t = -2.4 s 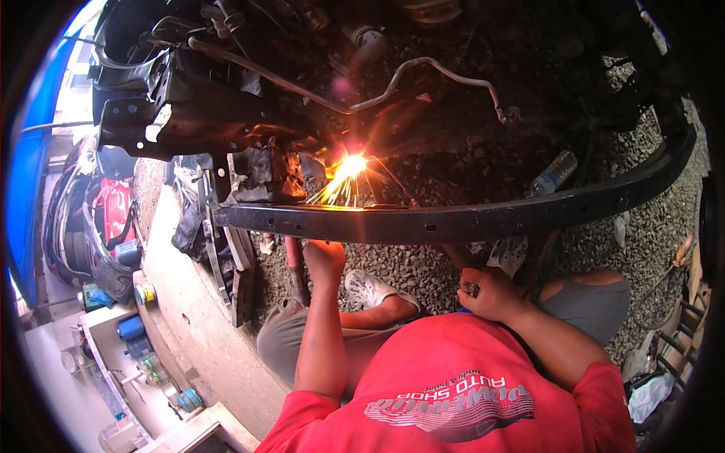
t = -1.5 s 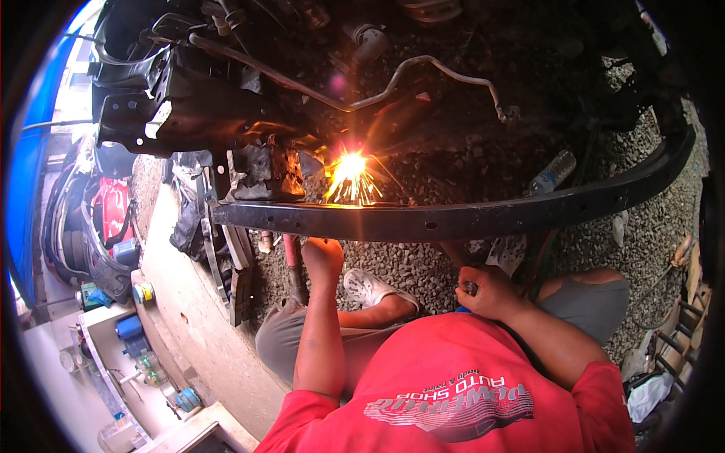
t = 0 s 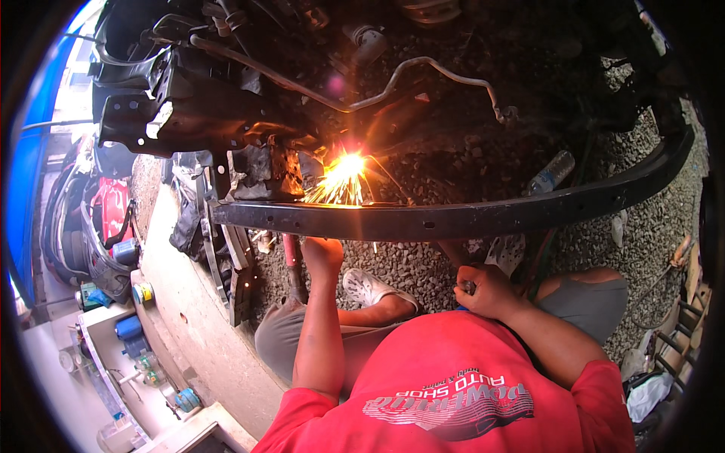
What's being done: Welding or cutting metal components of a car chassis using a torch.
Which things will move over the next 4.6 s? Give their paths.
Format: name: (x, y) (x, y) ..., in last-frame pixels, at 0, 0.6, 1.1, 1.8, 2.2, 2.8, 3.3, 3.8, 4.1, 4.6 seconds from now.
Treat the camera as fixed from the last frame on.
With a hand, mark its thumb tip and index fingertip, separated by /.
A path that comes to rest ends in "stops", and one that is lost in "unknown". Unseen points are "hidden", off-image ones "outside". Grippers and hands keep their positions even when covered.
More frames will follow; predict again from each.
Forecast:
left hand: (329, 230)/(328, 226) (330, 230)/(327, 226) (332, 229)/(328, 226) (327, 238)/(328, 241) (330, 237)/(334, 245) (331, 233)/(328, 239) (328, 237)/(327, 240) (316, 272)/(316, 271) (307, 256)/(310, 247) (313, 235)/(315, 232)

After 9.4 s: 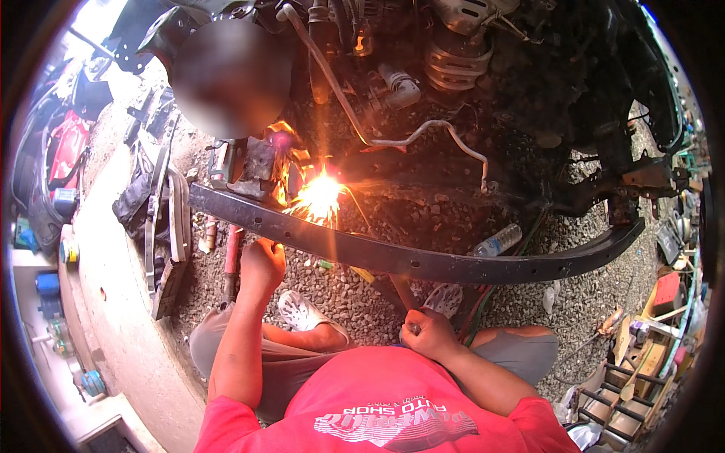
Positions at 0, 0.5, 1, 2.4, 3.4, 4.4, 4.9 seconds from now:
gas welding torch: (397, 279) (397, 279) (397, 280) (387, 283) stops
thin metal filler rod: (298, 215) (298, 215) (300, 214) (407, 246) (412, 247) stops
left hand: (279, 247)/(278, 242) (280, 248)/(278, 237) (278, 242)/(276, 244) (392, 275)/(390, 275) stops
right hand: (405, 328)/(411, 326) (405, 328)/(410, 326) (405, 327)/(410, 324) (413, 321)/(412, 309) (412, 324)/(408, 315) (412, 325)/(406, 317) (401, 322)/(414, 299)

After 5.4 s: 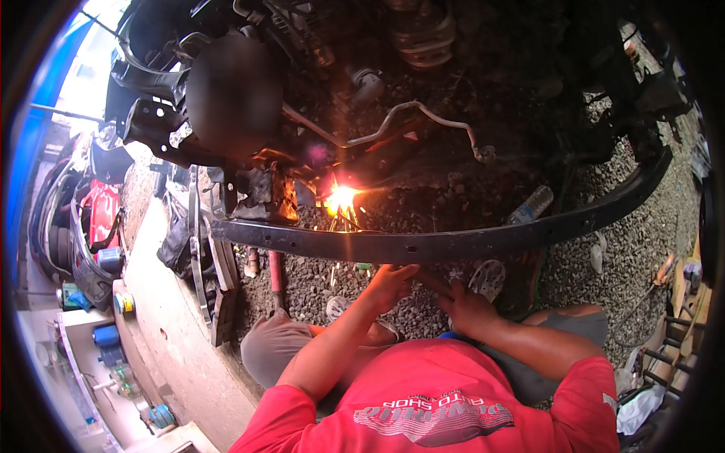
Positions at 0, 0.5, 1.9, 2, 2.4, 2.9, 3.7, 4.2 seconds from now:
gas welding torch: (417, 271) (417, 270) (414, 276) (417, 271) (453, 253) (448, 248) (415, 257) (402, 230)
thin metal filler rod: hidden hidden (379, 332) (360, 328) (319, 302) (283, 310) (402, 179) (407, 194)
left hand: (417, 262)/(416, 265) (416, 262)/(415, 266) (414, 299)/(412, 291) (394, 306)/(392, 291) (326, 309)/(320, 286) (271, 339)/(272, 321) (335, 224)/(352, 206) (333, 229)/(346, 213)
right hand: (453, 309)/(446, 301) (453, 310)/(446, 301) (463, 335)/(457, 326) (469, 334)/(464, 325) (481, 327)/(482, 317) (461, 316)/(464, 305) (426, 314)/(431, 305) (412, 289)/(415, 287)

